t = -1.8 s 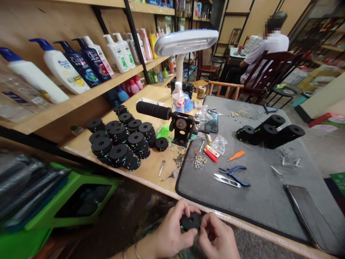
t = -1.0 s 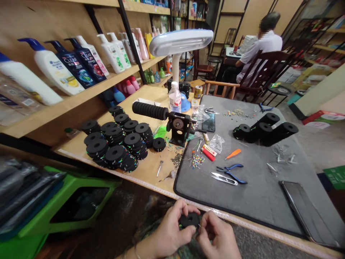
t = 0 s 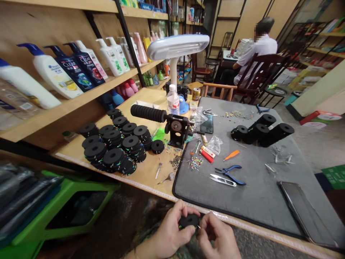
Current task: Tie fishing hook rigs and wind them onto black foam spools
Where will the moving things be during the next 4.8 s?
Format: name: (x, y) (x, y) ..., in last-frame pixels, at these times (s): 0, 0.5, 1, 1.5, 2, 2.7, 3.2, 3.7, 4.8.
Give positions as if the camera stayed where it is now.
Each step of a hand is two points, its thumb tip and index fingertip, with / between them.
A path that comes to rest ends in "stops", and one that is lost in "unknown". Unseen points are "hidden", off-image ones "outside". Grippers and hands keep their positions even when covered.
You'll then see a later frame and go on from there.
left hand: (196, 229)/(186, 219) (196, 233)/(186, 220) (193, 235)/(187, 221) (194, 232)/(186, 221) (194, 219)/(186, 216) (193, 220)/(187, 217) (195, 222)/(189, 219) (195, 222)/(188, 217) (200, 226)/(191, 213)
right hand: (200, 231)/(203, 235) (200, 230)/(202, 236) (203, 231)/(202, 237) (202, 228)/(200, 235) (202, 221)/(198, 217) (199, 220)/(198, 227) (205, 222)/(203, 230) (202, 219)/(202, 229) (203, 222)/(203, 232)

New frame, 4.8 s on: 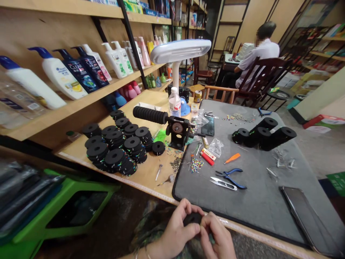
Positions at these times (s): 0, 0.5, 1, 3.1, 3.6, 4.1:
large black foam spool with green beads: (193, 221) (191, 215) (172, 196) hidden hidden (215, 180)
left hand: (199, 230)/(190, 216) (193, 228)/(189, 210) (174, 204)/(172, 194) unknown
right hand: (203, 226)/(202, 236) (202, 218)/(200, 225) (178, 198)/(178, 203) (242, 143)/(242, 142) (240, 135)/(243, 134) (223, 190)/(214, 181)

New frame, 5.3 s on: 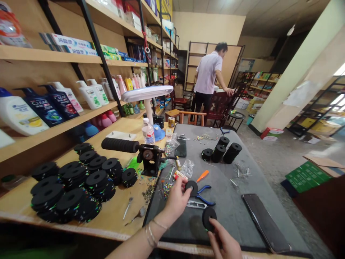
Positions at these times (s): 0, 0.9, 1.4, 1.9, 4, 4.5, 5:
large black foam spool with green beads: (209, 218) (202, 226) (212, 224) (225, 218) stops
orange bead threader: hidden hidden hidden hidden (163, 178) (165, 228) (165, 243)
left hand: (189, 189)/(189, 185) (197, 211)/(194, 218) (176, 212)/(175, 222) (161, 229)/(159, 242) (163, 181)/(165, 178) (169, 235)/(166, 238) (173, 248)/(165, 253)
right hand: (211, 234)/(208, 221) (204, 241)/(201, 228) (206, 233)/(209, 224) (216, 222)/(215, 219) unknown

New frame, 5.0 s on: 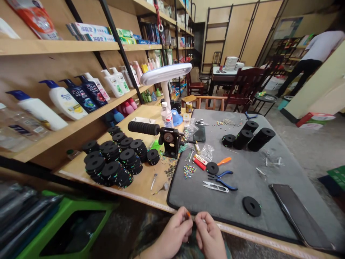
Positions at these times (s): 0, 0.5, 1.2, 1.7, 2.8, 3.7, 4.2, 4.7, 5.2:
orange bead threader: (188, 214) (188, 216) (190, 225) (190, 225) (186, 224) (187, 225) (189, 228) (189, 226) (184, 223)
left hand: (196, 220)/(189, 222) (194, 218)/(188, 225) (197, 229)/(189, 234) (196, 228)/(190, 234) (193, 226)/(186, 232) (189, 230)/(187, 233) (191, 232)/(188, 236) (195, 232)/(189, 235) (193, 232)/(191, 233)
right hand: (197, 215)/(196, 223) (193, 218)/(193, 227) (196, 224)/(195, 233) (195, 224)/(194, 234) (193, 229)/(193, 242) (194, 228)/(195, 243) (194, 226)/(193, 234) (199, 222)/(199, 230) (197, 222)/(197, 230)

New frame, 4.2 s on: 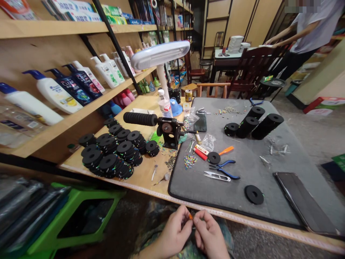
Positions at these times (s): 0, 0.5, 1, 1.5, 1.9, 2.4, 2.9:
orange bead threader: (190, 216) (190, 215) (185, 212) (183, 200) (179, 196) (175, 202) (181, 209)
left hand: (193, 220)/(190, 223) (197, 220)/(191, 222) (195, 220)/(193, 221) (188, 202)/(186, 207) (185, 197)/(183, 201) (177, 211)/(177, 207) (190, 216)/(192, 210)
right hand: (195, 215)/(195, 221) (200, 211)/(200, 218) (198, 211)/(198, 218) (190, 219)/(195, 227) (194, 226)/(197, 229) (200, 217)/(202, 225) (196, 217)/(199, 223)

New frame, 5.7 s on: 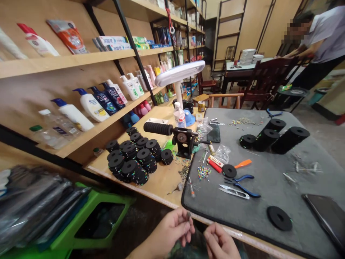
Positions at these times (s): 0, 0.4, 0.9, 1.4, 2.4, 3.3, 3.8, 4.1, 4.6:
dark gray bead threader: (187, 217) (196, 228) (200, 233) (199, 234) (202, 234) (198, 232) (200, 234) (201, 235) (203, 237)
left hand: (193, 222)/(191, 223) (203, 230)/(200, 238) (208, 236)/(199, 240) (205, 238)/(198, 240) (208, 237)/(201, 242) (201, 234)/(198, 239) (201, 238)/(200, 243) (202, 240)/(199, 244) (205, 244)/(202, 246)

